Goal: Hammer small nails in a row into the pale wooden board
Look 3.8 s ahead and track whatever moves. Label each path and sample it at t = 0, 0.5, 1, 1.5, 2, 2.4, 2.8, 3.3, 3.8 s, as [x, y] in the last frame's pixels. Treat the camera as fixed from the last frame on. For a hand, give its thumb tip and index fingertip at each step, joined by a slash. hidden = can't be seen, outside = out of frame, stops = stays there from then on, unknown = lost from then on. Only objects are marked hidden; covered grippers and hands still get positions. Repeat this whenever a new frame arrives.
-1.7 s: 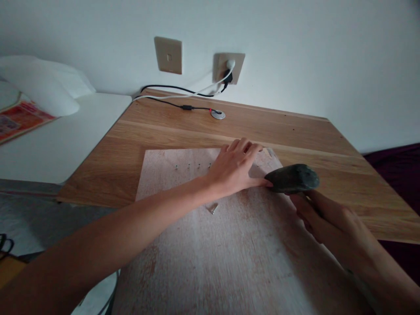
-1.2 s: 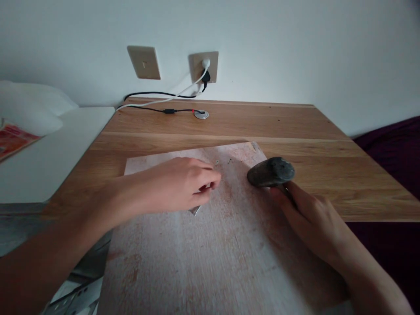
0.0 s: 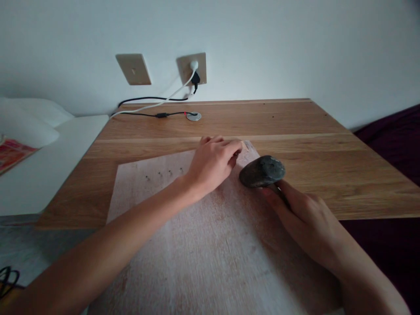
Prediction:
rubber mallet with black head and pale handle: [262, 172] [265, 172] [264, 172] [274, 162] [259, 149] [270, 157] [259, 150] [266, 156] [267, 154]
left hand: [232, 156]/[240, 157] [230, 156]/[237, 158] [228, 160]/[238, 162] [231, 161]/[237, 163] [230, 161]/[241, 140] [229, 160]/[242, 147] [230, 162]/[241, 143] [229, 162]/[243, 149] [235, 161]/[242, 142]
right hand: [265, 190]/[265, 199] [266, 189]/[267, 199] [264, 188]/[263, 196] [273, 179]/[278, 190] [260, 164]/[267, 172] [273, 173]/[274, 178] [264, 167]/[270, 174] [268, 172]/[272, 179] [266, 173]/[272, 179]

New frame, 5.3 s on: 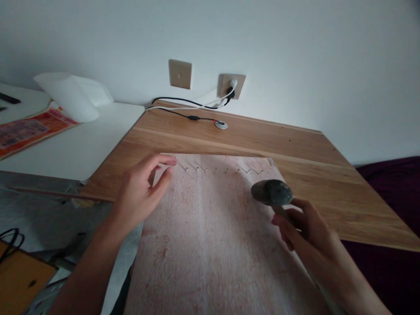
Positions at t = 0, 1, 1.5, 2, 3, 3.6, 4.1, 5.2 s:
rubber mallet with black head and pale handle: [272, 193] [257, 193] [384, 197] stops
pale wooden board: [223, 226] [227, 225] [229, 224] [295, 227] [354, 218] [354, 218] [354, 218] [306, 220]
right hand: [279, 217]/[277, 206] [237, 208]/[239, 199] [259, 246]/[262, 218] [327, 252]/[322, 227] unknown

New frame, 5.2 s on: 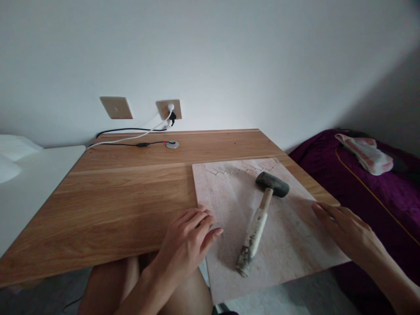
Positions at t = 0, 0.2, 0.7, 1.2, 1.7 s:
pale wooden board: [256, 215] [238, 220] [198, 224] [186, 233] [186, 233]
left hand: [220, 229]/[217, 224] [192, 222]/[191, 224] [136, 224]/[135, 233] [126, 205]/[124, 215] [143, 192]/[148, 188]
right hand: [314, 211]/[309, 208] [302, 218]/[299, 213] [268, 227]/[265, 219] [252, 213]/[254, 205] [229, 180]/[233, 185]

